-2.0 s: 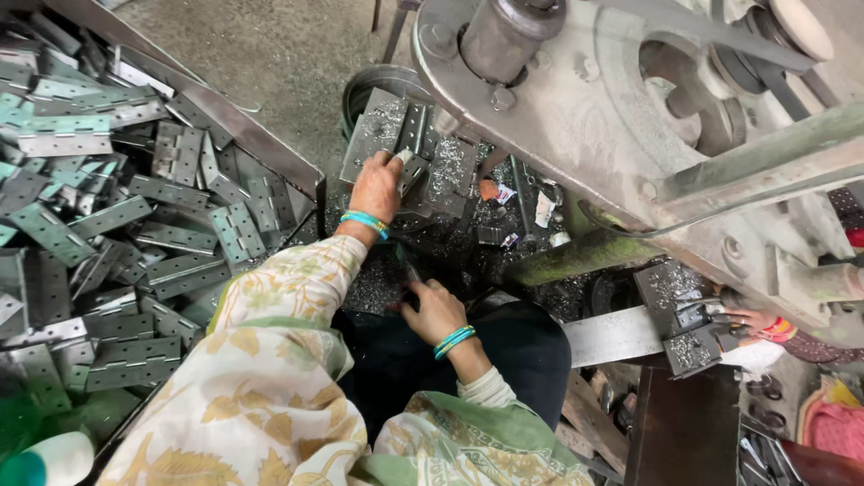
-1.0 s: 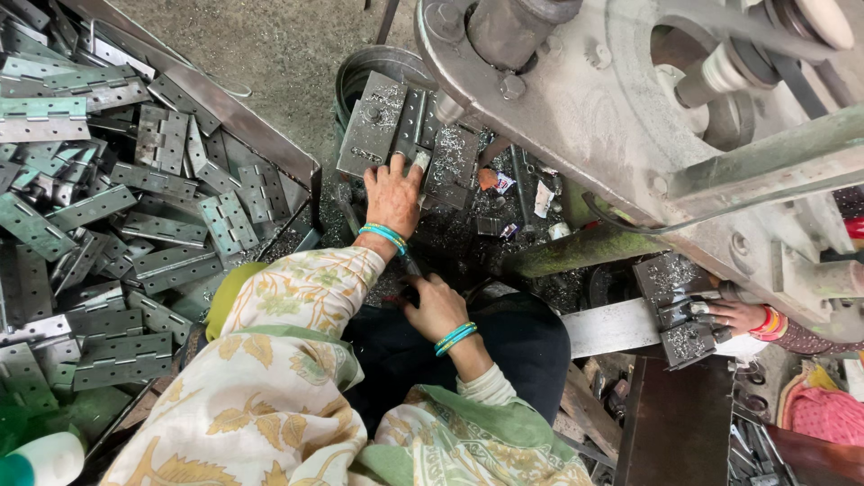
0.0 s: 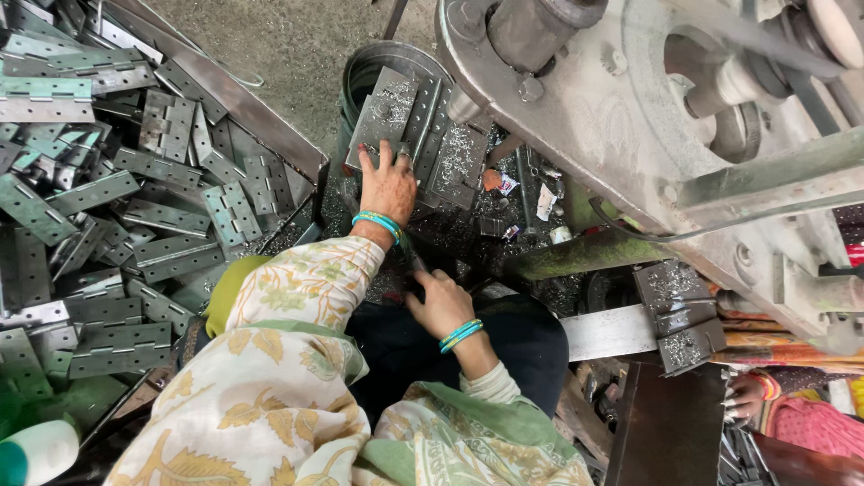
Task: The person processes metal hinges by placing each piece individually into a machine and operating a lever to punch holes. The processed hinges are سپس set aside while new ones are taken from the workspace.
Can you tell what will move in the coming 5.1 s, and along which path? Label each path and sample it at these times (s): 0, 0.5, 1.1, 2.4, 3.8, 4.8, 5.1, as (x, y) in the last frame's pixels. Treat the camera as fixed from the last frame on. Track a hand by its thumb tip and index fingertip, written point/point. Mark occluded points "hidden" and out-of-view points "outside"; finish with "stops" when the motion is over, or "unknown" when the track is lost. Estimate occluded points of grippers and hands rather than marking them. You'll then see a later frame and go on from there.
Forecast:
steel hinge: (431, 105) (433, 100) (434, 77) hidden hidden hidden hidden
steel hinge: (416, 157) (419, 149) (427, 130) (426, 123) (410, 173) (418, 157) (419, 150)
left hand: (407, 183)/(402, 172) (410, 179)/(408, 166) (414, 161)/(414, 150) (416, 165)/(410, 149) (398, 198)/(398, 187) (407, 191)/(402, 175) (408, 181)/(406, 170)
right hand: (408, 298)/(415, 277) (410, 304)/(414, 288) (410, 299)/(413, 284) (407, 298)/(412, 280) (401, 291)/(407, 254) (420, 229)/(424, 205) (410, 305)/(424, 255)

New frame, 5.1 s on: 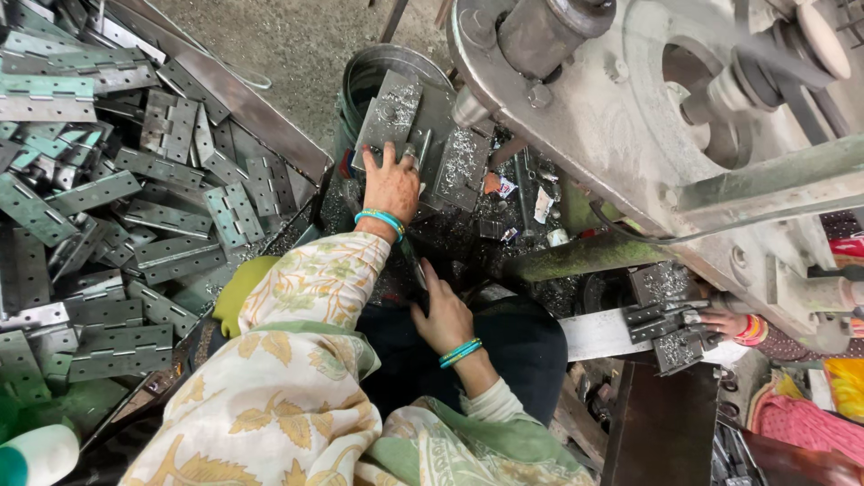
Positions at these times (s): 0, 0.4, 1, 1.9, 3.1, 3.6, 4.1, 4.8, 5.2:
metal machine lever: (412, 258) (404, 268) (406, 267) (403, 258) (401, 240) stops
steel hinge: (423, 154) (422, 149) (431, 138) (429, 121) (431, 113) stops
steel hinge: (234, 215) (234, 215) (234, 215) (234, 215) (234, 215) (214, 187) (451, 185) (425, 164) (420, 156)
left hand: (412, 185)/(409, 174) (411, 182)/(409, 173) (418, 168)/(416, 160) (423, 162)/(416, 147) (251, 217)/(227, 195) (238, 198)/(205, 174) (406, 174)/(428, 169) (405, 187)/(405, 170) (407, 183)/(407, 163)
right hand: (414, 308)/(427, 258) (402, 318)/(410, 279) (402, 315)/(421, 270) (409, 309)/(422, 266) (418, 289)/(424, 246) (415, 291)/(422, 247) stops

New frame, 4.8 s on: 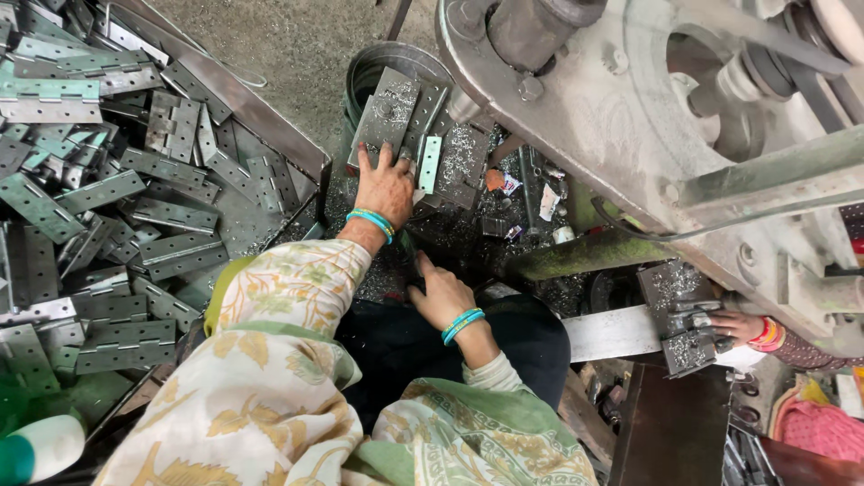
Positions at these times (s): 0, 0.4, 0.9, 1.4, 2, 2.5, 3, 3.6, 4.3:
metal machine lever: (408, 243) (405, 242) (401, 257) (398, 263) (395, 264) (404, 254) (404, 245) (405, 245) (405, 252)
steel hinge: (431, 108) (434, 108) (435, 101) (436, 95) (440, 82) hidden hidden hidden hidden
steel hinge: (421, 163) (416, 155) (416, 150) (415, 142) (419, 131) (429, 121) (421, 127) (428, 118) (425, 133)
left hand: (406, 188)/(406, 171) (409, 183)/(409, 164) (413, 181)/(411, 171) (414, 180)/(410, 167) (416, 166)/(416, 150) (423, 150)/(423, 136) (417, 165)/(416, 148) (428, 160)/(424, 135) (411, 172)/(414, 153)
right hand: (410, 291)/(422, 248) (411, 292)/(422, 249) (404, 306)/(420, 264) (398, 317)/(413, 271) (396, 316)/(411, 272) (407, 305)/(418, 260) (413, 291)/(420, 249) (417, 292)/(419, 265) (407, 298)/(411, 278)

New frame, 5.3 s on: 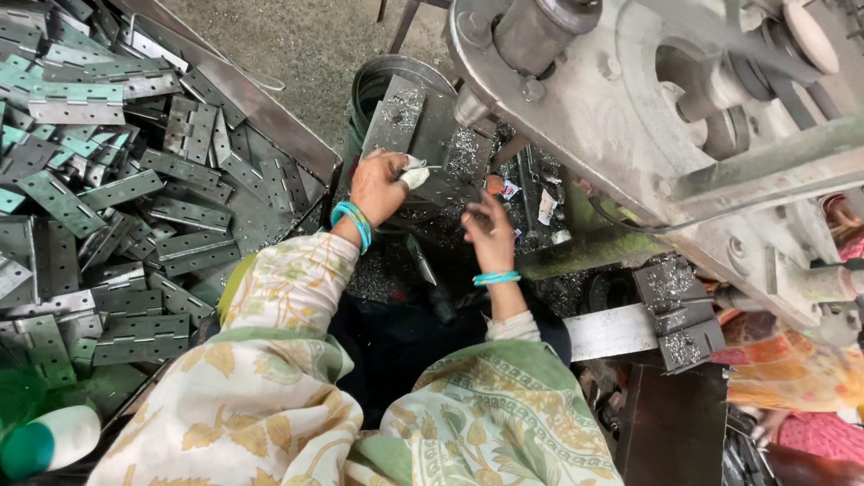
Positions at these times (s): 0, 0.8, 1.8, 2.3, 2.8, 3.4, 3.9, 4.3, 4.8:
steel hinge: (429, 180) (430, 164) (436, 140) (443, 133) (443, 125) stops
left hand: (424, 175)/(415, 167) (425, 194)/(416, 173) (422, 170)/(422, 160) (428, 161)/(429, 151) (438, 161)/(431, 141) (439, 156)/(431, 143) (405, 156)/(401, 134) (230, 251)/(228, 234) (238, 273)/(237, 246)
right hand: (464, 218)/(480, 191) (434, 237)/(435, 218) (409, 315)/(423, 272) (412, 315)/(424, 275) (426, 297)/(431, 257) (426, 303)/(429, 261) (425, 297)/(428, 259) stops

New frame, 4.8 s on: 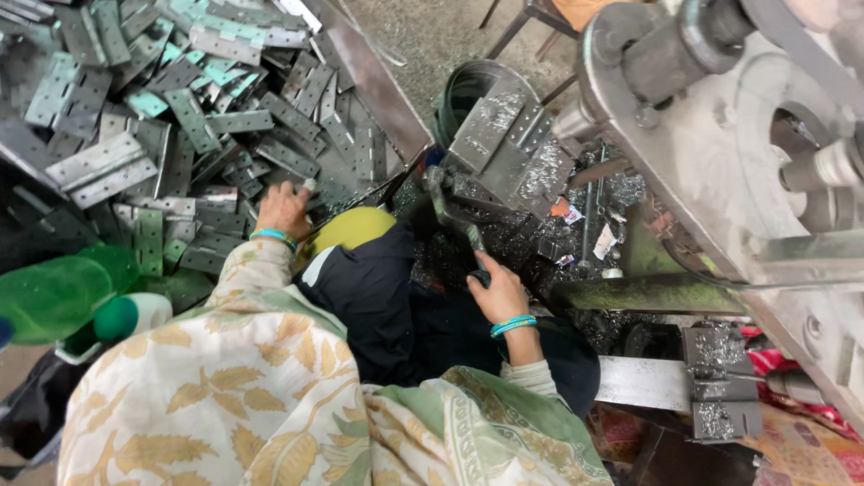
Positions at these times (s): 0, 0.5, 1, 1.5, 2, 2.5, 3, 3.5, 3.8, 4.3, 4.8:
metal machine lever: (473, 235) (474, 231) (480, 232) (479, 243) (478, 245) (477, 244) (468, 256) (465, 261) (475, 246) (481, 244) (468, 259)
steel hinge: (531, 128) (531, 128) (531, 128) (531, 128) (534, 116) (541, 113) (542, 110) (552, 108) hidden hidden hidden
steel hinge: (277, 193) (349, 140) (525, 167) (515, 161) (510, 151) (517, 151) (518, 149) (526, 143) (527, 139) (534, 131) (534, 129)
left hand: (299, 220)/(305, 196) (332, 151)/(330, 131) (493, 194)/(492, 180) (495, 188)/(493, 175) (497, 180)/(492, 172) (497, 184)/(493, 175) (498, 180)/(494, 171) (502, 174)/(498, 168) (503, 163)/(500, 159) (508, 169)/(506, 156) (508, 163)/(508, 149)
right hand: (469, 279)/(478, 249) (463, 277)/(473, 250) (465, 280)/(476, 252) (464, 283)/(474, 255) (465, 290)/(472, 261) (467, 286)/(467, 270) (453, 298)/(456, 284) (445, 302)/(447, 288) (467, 292)/(474, 277) (468, 288)/(476, 273) (452, 303)/(455, 285)

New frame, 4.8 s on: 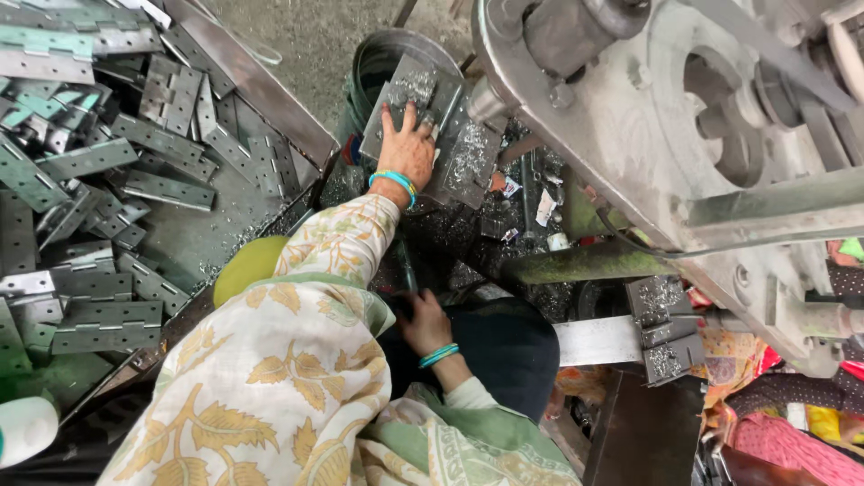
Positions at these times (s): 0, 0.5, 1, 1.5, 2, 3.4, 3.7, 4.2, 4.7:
steel hinge: (447, 113) (423, 166) (423, 180) (465, 175) (423, 163) (432, 139) (435, 131) (441, 120) (444, 113)
left hand: (429, 150)/(427, 133) (405, 207)/(402, 199) (418, 187)/(418, 173) (439, 156)/(442, 147) (419, 197)/(409, 170) (419, 162)/(418, 152) (419, 158)/(418, 148) (429, 164)/(427, 141) (424, 158)/(420, 148)
right hand: (401, 311)/(400, 291) (410, 293)/(414, 274) (409, 292)/(426, 242) (487, 194)/(499, 180) (424, 226)/(434, 195) (392, 321)/(409, 276) (407, 303)/(417, 260) (402, 312)/(413, 265) (393, 315)/(404, 273)

